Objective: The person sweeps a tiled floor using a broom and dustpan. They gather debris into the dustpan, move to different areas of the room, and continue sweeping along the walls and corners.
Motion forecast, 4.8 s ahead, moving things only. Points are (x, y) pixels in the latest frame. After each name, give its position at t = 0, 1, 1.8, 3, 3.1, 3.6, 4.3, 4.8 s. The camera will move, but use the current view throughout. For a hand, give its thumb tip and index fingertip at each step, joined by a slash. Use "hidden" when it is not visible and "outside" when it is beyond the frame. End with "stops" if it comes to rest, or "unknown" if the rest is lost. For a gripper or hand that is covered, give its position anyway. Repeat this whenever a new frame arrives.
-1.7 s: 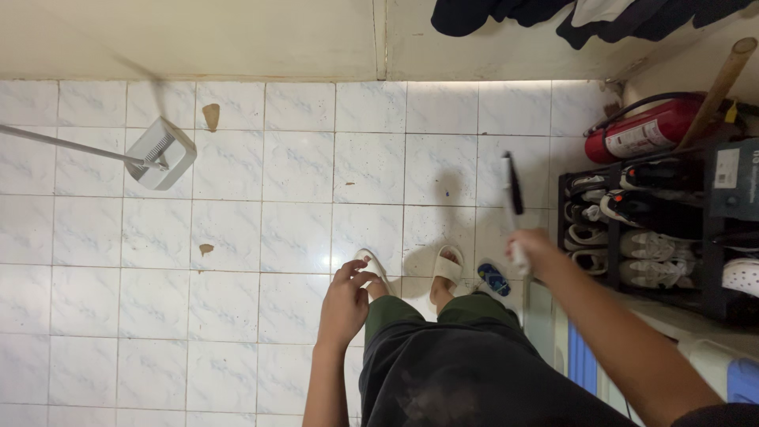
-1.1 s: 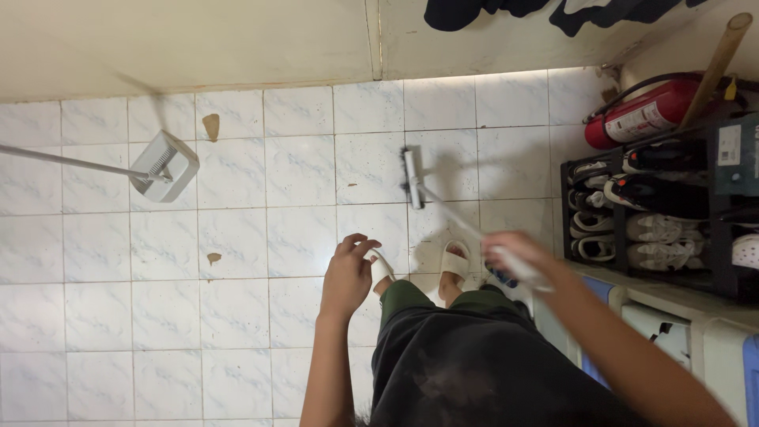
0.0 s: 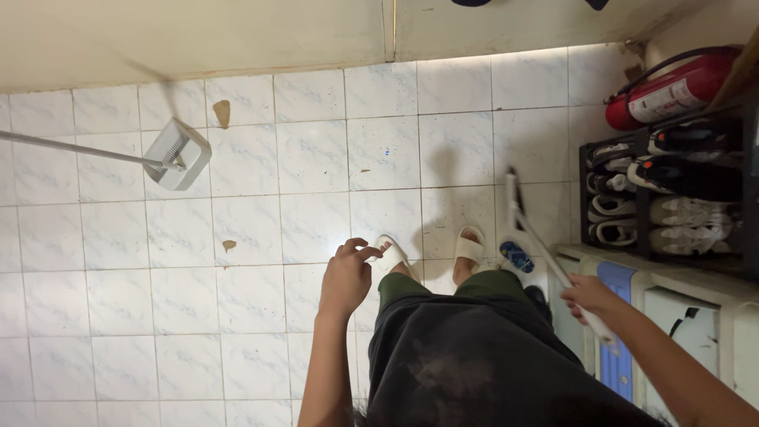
white long-handled broom with black bristles: (546, 255) (624, 243) (495, 246) (536, 279) (507, 278) (415, 245) (494, 274) (389, 225)
left hand: (361, 267)/(378, 255) (365, 261)/(381, 255) (312, 298)/(332, 291) (311, 311)/(327, 308) (309, 312)/(327, 308) (303, 304)/(322, 301) (296, 283)/(313, 278) (295, 284)/(312, 282)
right hand: (562, 295)/(559, 279) (666, 297)/(668, 267) (512, 278)/(511, 274) (562, 307)/(562, 310) (536, 309)/(536, 305) (450, 279)/(450, 260) (515, 302)/(514, 300) (413, 254)/(405, 241)

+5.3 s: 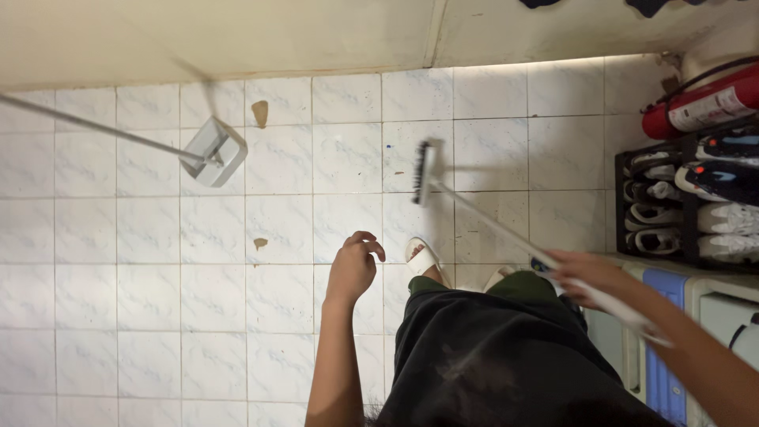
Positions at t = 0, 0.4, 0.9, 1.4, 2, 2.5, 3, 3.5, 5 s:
white long-handled broom with black bristles: (504, 231) (637, 233) (548, 194) (493, 173) (693, 142) (566, 138) (476, 164) (621, 131) (449, 146)
left hand: (363, 259)/(381, 260) (390, 244)/(408, 244) (438, 251)/(457, 248) (451, 275)/(469, 267) (477, 267)/(494, 258) (474, 271)/(491, 258) (464, 281)/(479, 269) (475, 240)/(492, 235) (347, 295)/(360, 278)
right hand: (551, 274)/(542, 255) (660, 281)/(658, 264) (571, 217)/(570, 220) (535, 201)/(515, 195) (717, 186)/(712, 186) (552, 183)/(555, 188) (508, 208)/(496, 193) (685, 191)/(671, 163) (499, 173)/(484, 161)

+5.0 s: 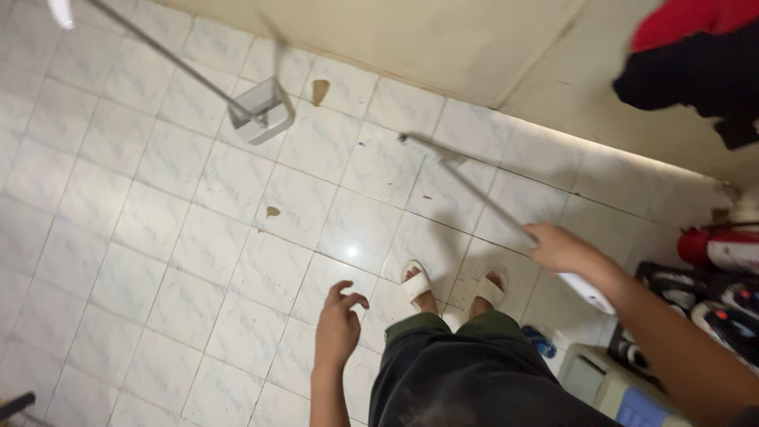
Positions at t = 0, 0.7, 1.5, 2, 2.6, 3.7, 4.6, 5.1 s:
white long-handled broom with black bristles: (492, 205) (448, 171) (452, 173) (386, 154) (445, 213) (460, 201) (480, 216) (524, 189)
left hand: (346, 318)/(364, 306) (322, 348)/(338, 338) (324, 343)/(339, 334) (317, 390)/(331, 380) (337, 346)/(350, 341) (340, 350)/(354, 348) (351, 335)/(365, 335) (352, 326)/(365, 325)
right hand: (532, 252)/(521, 232) (475, 218)/(477, 216) (510, 220)/(497, 193) (415, 187)/(416, 182) (516, 227)/(502, 218) (523, 187)/(501, 192) (565, 209)/(530, 212) (598, 179)/(585, 183)

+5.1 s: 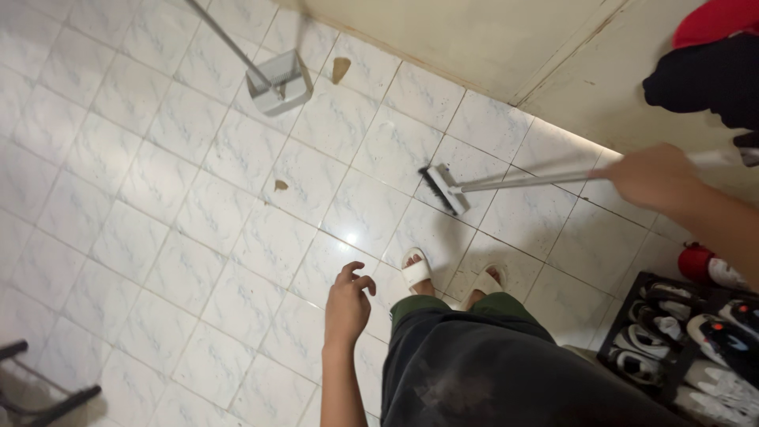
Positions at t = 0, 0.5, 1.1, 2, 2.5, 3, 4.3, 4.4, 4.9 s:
white long-handled broom with black bristles: (540, 180) (594, 292) (715, 312) (736, 261) (603, 224) (475, 203) (347, 94) (330, 95) (272, 135)
gray long-handled dustpan: (272, 85) (272, 85) (272, 85) (272, 85) (272, 85) (272, 85) (272, 85) (272, 85) outside
left hand: (357, 292)/(371, 293) (395, 231)/(415, 228) (546, 222)/(570, 219) (582, 261)/(591, 249) (531, 289)/(535, 277) (397, 323)/(405, 303) (98, 57)/(88, 39) (80, 10)/outside outside
right hand: (616, 176)/(601, 179) (667, 396)/(667, 369) (696, 364)/(690, 365) (713, 289)/(715, 294) (609, 246)/(613, 248) (488, 220)/(494, 223) (363, 142)/(372, 115) (342, 146)/(354, 120) (256, 183)/(282, 173)

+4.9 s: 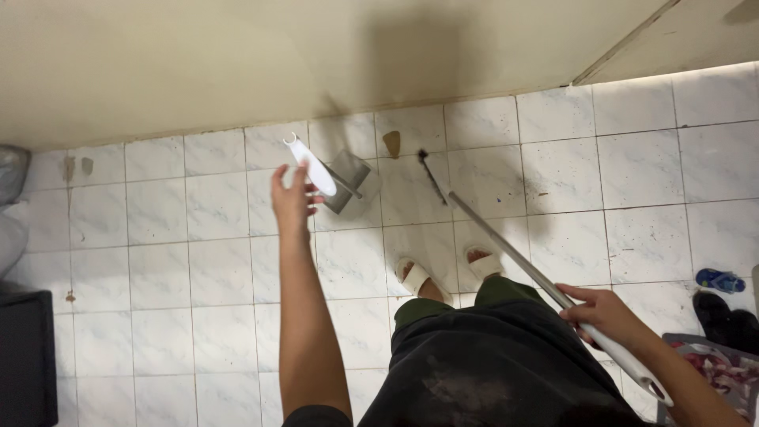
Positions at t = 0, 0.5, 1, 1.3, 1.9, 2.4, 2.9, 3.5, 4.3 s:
white long-handled broom with black bristles: (518, 257) (511, 242) (480, 230) (541, 236) (660, 267) (609, 183) (640, 241) (751, 265) (609, 233)
gray long-handled dustpan: (342, 184) (320, 199) (347, 206) (406, 183) (559, 163) (548, 194) (582, 190) (658, 183) (614, 139)
left hand: (304, 164)/(287, 166) (276, 212)/(273, 202) (265, 227)/(250, 214) (328, 203)/(320, 191) (454, 188)/(454, 175) (431, 225)/(423, 213) (494, 203)/(494, 181) (595, 189)/(606, 168) (553, 140)/(567, 127)
right hand: (562, 314)/(556, 287) (546, 290)/(544, 268) (509, 252)/(502, 248) (570, 258)/(579, 268) (709, 299)/(711, 309) (631, 216)/(631, 221) (668, 279)/(668, 283) outside/(757, 300) (571, 261)/(575, 260)

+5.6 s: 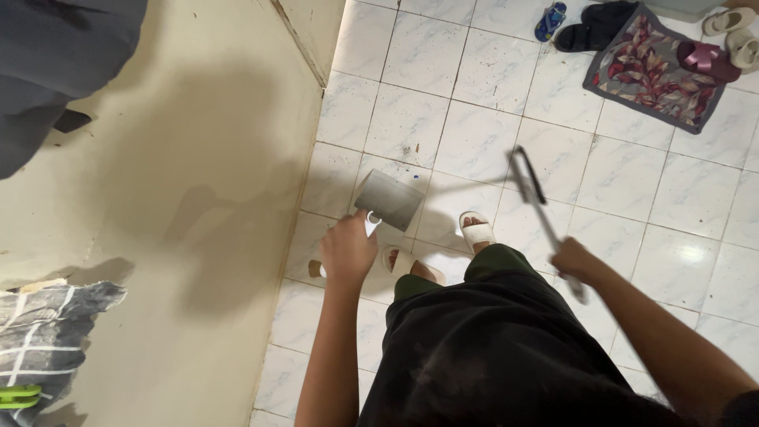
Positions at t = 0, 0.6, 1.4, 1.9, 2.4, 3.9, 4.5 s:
white long-handled broom with black bristles: (544, 221) (445, 203) (468, 199) (457, 236) (438, 214) (424, 238) (434, 250)
gray long-handled dustpan: (385, 203) (381, 211) (373, 215) (373, 221) (354, 234) (347, 251) (341, 254)
left hand: (367, 231)/(365, 221) (369, 229)/(368, 222) (369, 231)/(369, 217) (369, 230)/(368, 219) (342, 253)/(347, 252) (329, 257)/(335, 252) (316, 262)/(325, 255)
right hand: (548, 259)/(558, 254) (475, 260)/(469, 243) (519, 246)/(505, 218) (517, 275)/(503, 258) (466, 262)/(463, 240) (480, 261)/(469, 252) (492, 278)/(480, 265)

